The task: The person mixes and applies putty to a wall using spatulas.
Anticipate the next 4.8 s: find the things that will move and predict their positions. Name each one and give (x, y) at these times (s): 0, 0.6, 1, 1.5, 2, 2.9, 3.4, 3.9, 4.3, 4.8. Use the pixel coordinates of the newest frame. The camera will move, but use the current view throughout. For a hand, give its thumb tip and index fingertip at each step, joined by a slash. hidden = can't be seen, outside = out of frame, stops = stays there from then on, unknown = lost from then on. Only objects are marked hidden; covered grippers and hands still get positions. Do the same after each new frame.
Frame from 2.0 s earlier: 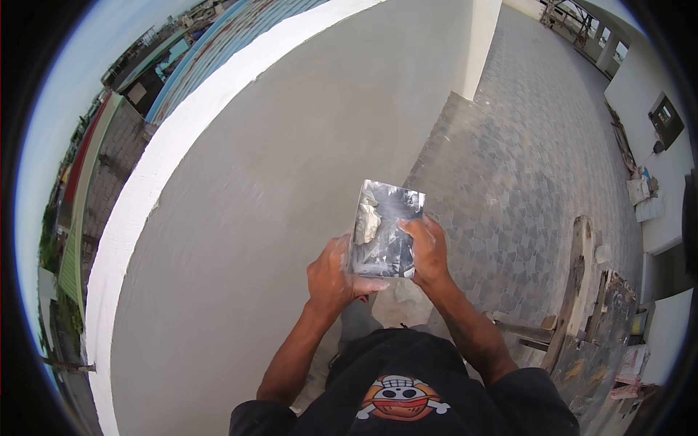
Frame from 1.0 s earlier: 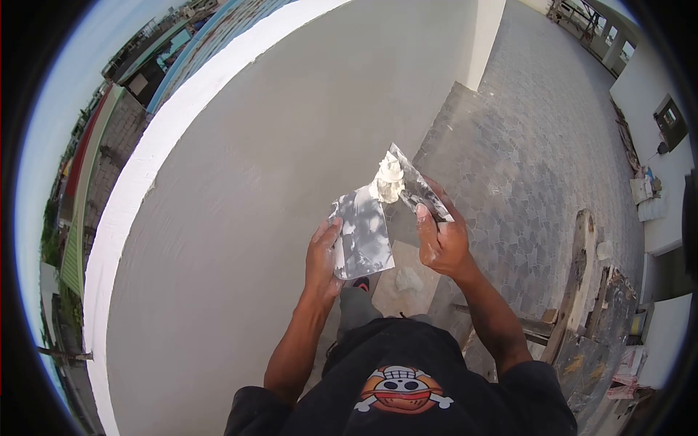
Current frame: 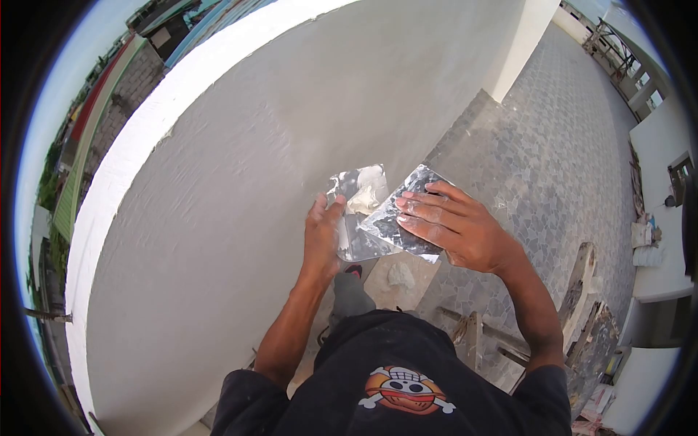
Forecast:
shiny metal putty spatula: (358, 211) (356, 221) (351, 226) (352, 228) (349, 228) (352, 222) (349, 224) (350, 224) (349, 226) (363, 198)
dark metal putty spatula: (408, 214) (422, 188) (414, 58) (391, 73) (429, 73) (410, 34) (379, 122) (416, 54) (377, 134) (466, 112)
left hand: (339, 195)/(343, 192) (332, 207)/(335, 200) (327, 212)/(325, 208) (332, 213)/(328, 212) (331, 216)/(328, 211) (330, 210)/(330, 205) (329, 212)/(328, 207) (332, 211)/(331, 203) (330, 210)/(327, 203) (349, 196)/(349, 192)
right hand: (434, 231)/(409, 220) (441, 193)/(419, 181) (418, 73)/(417, 58) (397, 95)/(391, 64) (425, 81)/(423, 75) (417, 54)/(410, 26) (394, 129)/(384, 107) (421, 76)/(419, 48) (390, 153)/(382, 124) (463, 134)/(467, 112)

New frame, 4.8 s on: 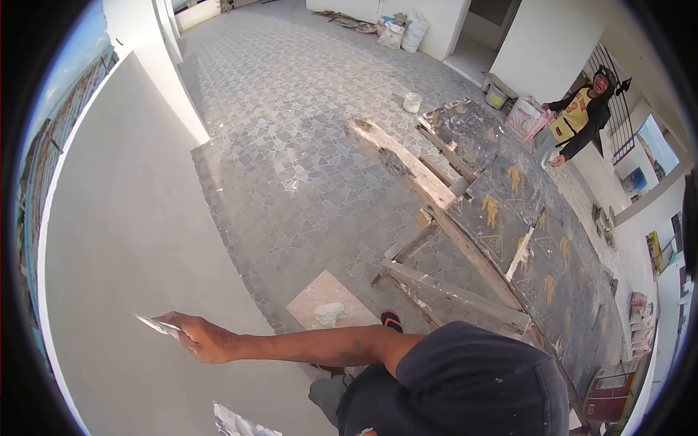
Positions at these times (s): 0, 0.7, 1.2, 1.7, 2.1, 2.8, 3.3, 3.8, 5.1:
shiny metal putty spatula: (240, 423) (262, 376) (242, 376) (259, 401) (251, 404) (250, 416) (259, 411) (260, 404) (264, 388)
dark metal putty spatula: (159, 325) (277, 321) (260, 416) (270, 367) (262, 388) (261, 410) (269, 390) (324, 365) (354, 318)
left hand: outside/(233, 429) (249, 384)/(250, 369) (225, 384)/(219, 360) (242, 411)/(236, 392) (232, 419)/(227, 403) (236, 425)/(233, 413) (242, 421)/(240, 410) (239, 412)/(240, 402) (245, 397)/(241, 383)
right hand: (182, 336)/(160, 323) (313, 333)/(274, 315) (282, 415)/(246, 425) (297, 356)/(265, 378) (291, 371)/(253, 393) (276, 406)/(266, 415) (280, 383)/(269, 390) (335, 366)/(328, 364) (365, 320)/(354, 318)

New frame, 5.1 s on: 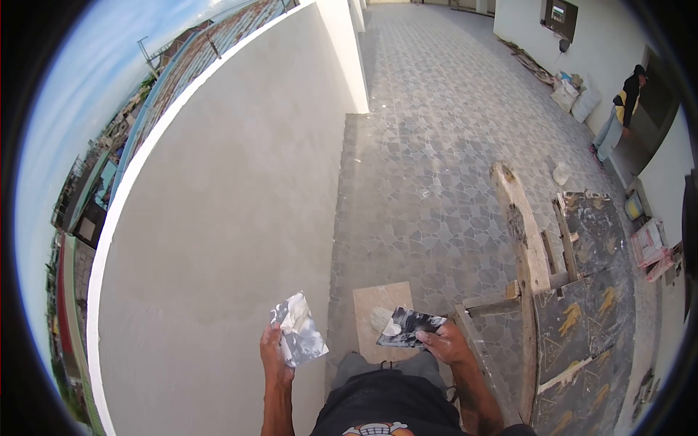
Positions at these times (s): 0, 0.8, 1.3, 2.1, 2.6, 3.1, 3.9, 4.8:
shiny metal putty spatula: (298, 330) (298, 333) (302, 342) (260, 319) (258, 265) (312, 135) (306, 111) (311, 111)
dark metal putty spatula: (410, 328) (407, 329) (409, 317) (328, 276) (329, 197) (377, 106) (324, 57) (289, 34)
left hand: (277, 326)/(283, 315) (276, 329)/(283, 318) (280, 341)/(284, 328) (242, 312)/(250, 309) (241, 259)/(249, 256) (297, 130)/(299, 134) (294, 109)/(296, 113) (299, 110)/(298, 115)
right hand: (418, 335)/(410, 328) (416, 336)/(407, 331) (418, 322)/(410, 319) (335, 282)/(331, 271) (337, 200)/(333, 195) (383, 109)/(379, 105) (327, 57)/(325, 59) (292, 37)/(288, 32)

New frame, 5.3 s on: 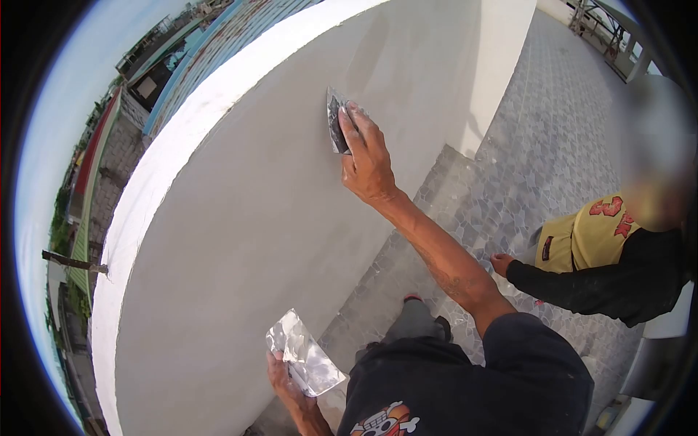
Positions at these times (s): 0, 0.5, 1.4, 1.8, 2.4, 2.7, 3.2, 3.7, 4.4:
dark metal putty spatula: (339, 121) (392, 23) (363, 48) (424, 46) (355, 113) (373, 204) (463, 314) (435, 271) (461, 286)
right hand: (359, 143)/(346, 109) (390, 41)/(390, 24) (370, 79)/(370, 44) (420, 52)/(420, 47) (365, 132)/(360, 107) (388, 219)/(379, 202) (461, 323)/(464, 318) (439, 276)/(438, 272) (467, 303)/(465, 301)

